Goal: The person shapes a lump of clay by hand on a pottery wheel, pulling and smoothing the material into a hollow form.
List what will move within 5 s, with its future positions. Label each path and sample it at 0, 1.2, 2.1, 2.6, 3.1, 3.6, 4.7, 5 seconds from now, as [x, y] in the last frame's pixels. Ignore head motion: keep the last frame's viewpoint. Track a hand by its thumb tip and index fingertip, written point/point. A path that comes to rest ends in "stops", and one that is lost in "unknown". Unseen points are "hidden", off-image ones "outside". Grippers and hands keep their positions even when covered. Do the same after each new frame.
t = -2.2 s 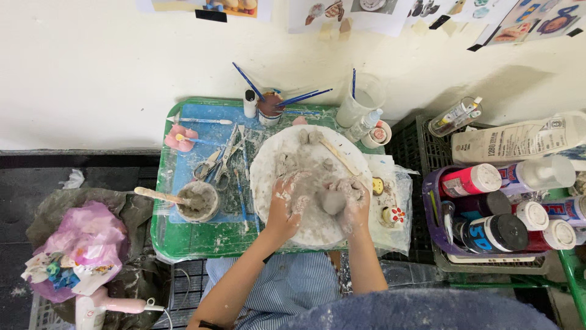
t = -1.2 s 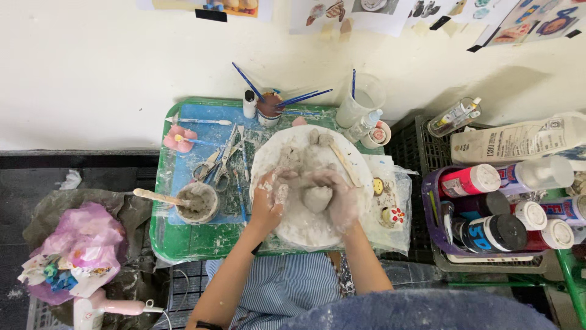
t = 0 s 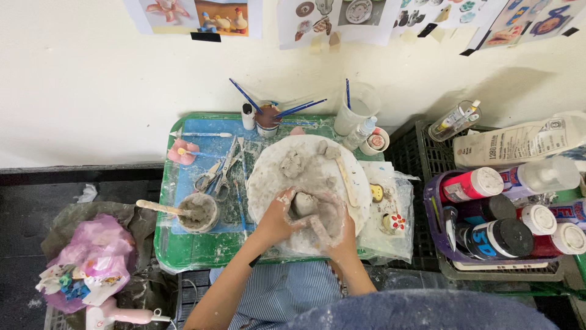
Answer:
left hand: [311, 221]/[305, 192] [318, 205]/[308, 193] [298, 231]/[287, 192] [306, 229]/[297, 205] [309, 225]/[296, 192] [309, 221]/[297, 191] [315, 219]/[306, 184] [312, 215]/[305, 189]
right hand: [311, 216]/[324, 191] [293, 160]/[296, 148] [294, 206]/[296, 199] [295, 193]/[292, 201] [316, 200]/[309, 185] [312, 204]/[309, 183] [314, 215]/[315, 206] [334, 181]/[337, 170]

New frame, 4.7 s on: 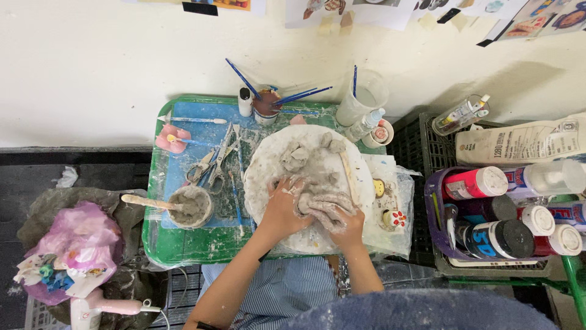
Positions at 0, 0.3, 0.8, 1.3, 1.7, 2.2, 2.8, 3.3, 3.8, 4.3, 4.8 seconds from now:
large rounded lump of grey clay: [306, 203] [303, 199] [303, 200] [297, 193] [297, 194] [300, 195] [302, 198] [296, 202] [299, 202] stops
left hand: [316, 217]/[307, 179] [312, 211]/[305, 185] [283, 190]/[299, 177] [291, 229]/[283, 191] [304, 215]/[287, 178] [306, 218]/[277, 181] [307, 225]/[276, 177] [304, 218]/[292, 187] [303, 223]/[290, 193] [308, 223]/[288, 189] [309, 220]/[286, 187]
right hand: [315, 212]/[317, 204] [337, 178]/[341, 167] [311, 161]/[308, 143] [284, 189]/[287, 176] [296, 187]/[310, 163] [292, 184]/[291, 195] [318, 191]/[329, 165] [293, 189]/[288, 190] [294, 189]/[287, 183] [293, 183]/[286, 183] [346, 168]/[334, 153]

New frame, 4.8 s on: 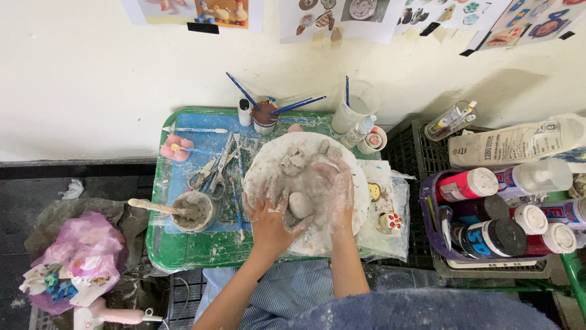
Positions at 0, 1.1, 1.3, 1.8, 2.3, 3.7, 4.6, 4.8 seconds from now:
left hand: [308, 225]/[285, 193] [298, 223]/[284, 194] [298, 243]/[293, 205] [289, 234]/[281, 196] [289, 230]/[282, 197] [307, 229]/[299, 207] [305, 229]/[294, 212] [304, 235]/[295, 221]
right hand: [342, 172]/[330, 159] [316, 195]/[315, 181] [287, 212]/[298, 191] [294, 202]/[298, 196] [304, 200]/[298, 195] [314, 202]/[306, 195] stops

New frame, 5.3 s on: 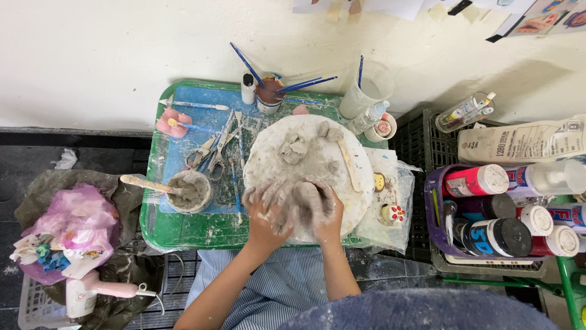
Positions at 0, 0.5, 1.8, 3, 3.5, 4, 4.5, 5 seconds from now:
large rounded lump of grey clay: [307, 195] [306, 192] [307, 188] [305, 190] [304, 186] [299, 187] [302, 188] [305, 180]
left hand: [293, 216]/[290, 192] [307, 213]/[292, 178] [306, 214]/[280, 169] [310, 214]/[281, 170] [303, 217]/[281, 178] [283, 213]/[267, 174] [276, 199]/[273, 164] [319, 184]/[309, 166]
right hand: [311, 192]/[309, 181] [321, 187]/[311, 178] [295, 184]/[297, 177] [350, 163]/[331, 156] [296, 176]/[295, 188] [279, 191]/[288, 182] [341, 165]/[336, 146] [355, 177]/[346, 176]

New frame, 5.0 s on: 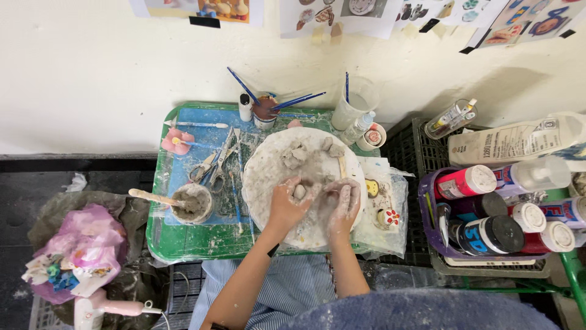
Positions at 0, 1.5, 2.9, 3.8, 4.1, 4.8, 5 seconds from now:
large rounded lump of grey clay: [299, 192] [309, 204] [293, 195] [313, 191] [313, 195] [317, 211] [314, 208]
left hand: [312, 194]/[302, 178] [271, 208]/[266, 184] [269, 196]/[260, 179] [309, 216]/[289, 181] [302, 210]/[297, 191] [315, 231]/[296, 197] [310, 225]/[298, 195]
right hand: [346, 186]/[338, 186] [328, 183]/[322, 197] [315, 175]/[297, 171] [338, 163]/[319, 171] [325, 198]/[327, 169] [339, 188]/[324, 194] [335, 185]/[318, 196]

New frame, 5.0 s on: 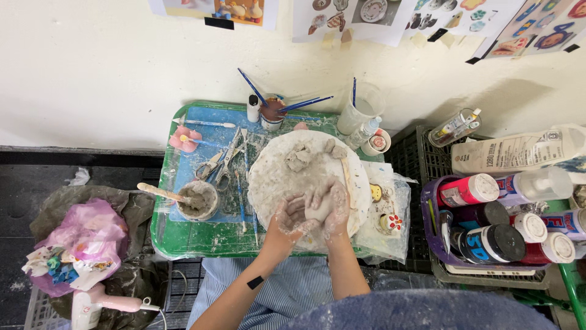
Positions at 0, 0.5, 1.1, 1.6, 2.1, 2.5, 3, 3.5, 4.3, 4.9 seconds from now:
large rounded lump of grey clay: [319, 208] [320, 193] [316, 197] [309, 200] [304, 204] [317, 207] [310, 202] [310, 200] [308, 201] [306, 205]
left hand: [315, 224]/[303, 194] [303, 213]/[298, 190] [309, 221]/[297, 193] [302, 227]/[285, 186] [317, 224]/[293, 181] [329, 213]/[317, 195] [317, 221]/[310, 183] [276, 194]/[285, 182] [308, 224]/[286, 180] [307, 227]/[285, 182]
right hand: [340, 186]/[323, 196] [301, 195]/[321, 177] [315, 184]/[314, 196] [305, 189]/[302, 199] [363, 191]/[343, 174] [352, 190]/[340, 185] [347, 187]/[334, 184] [311, 188]/[306, 206] [327, 181]/[305, 203] [324, 174]/[303, 196]

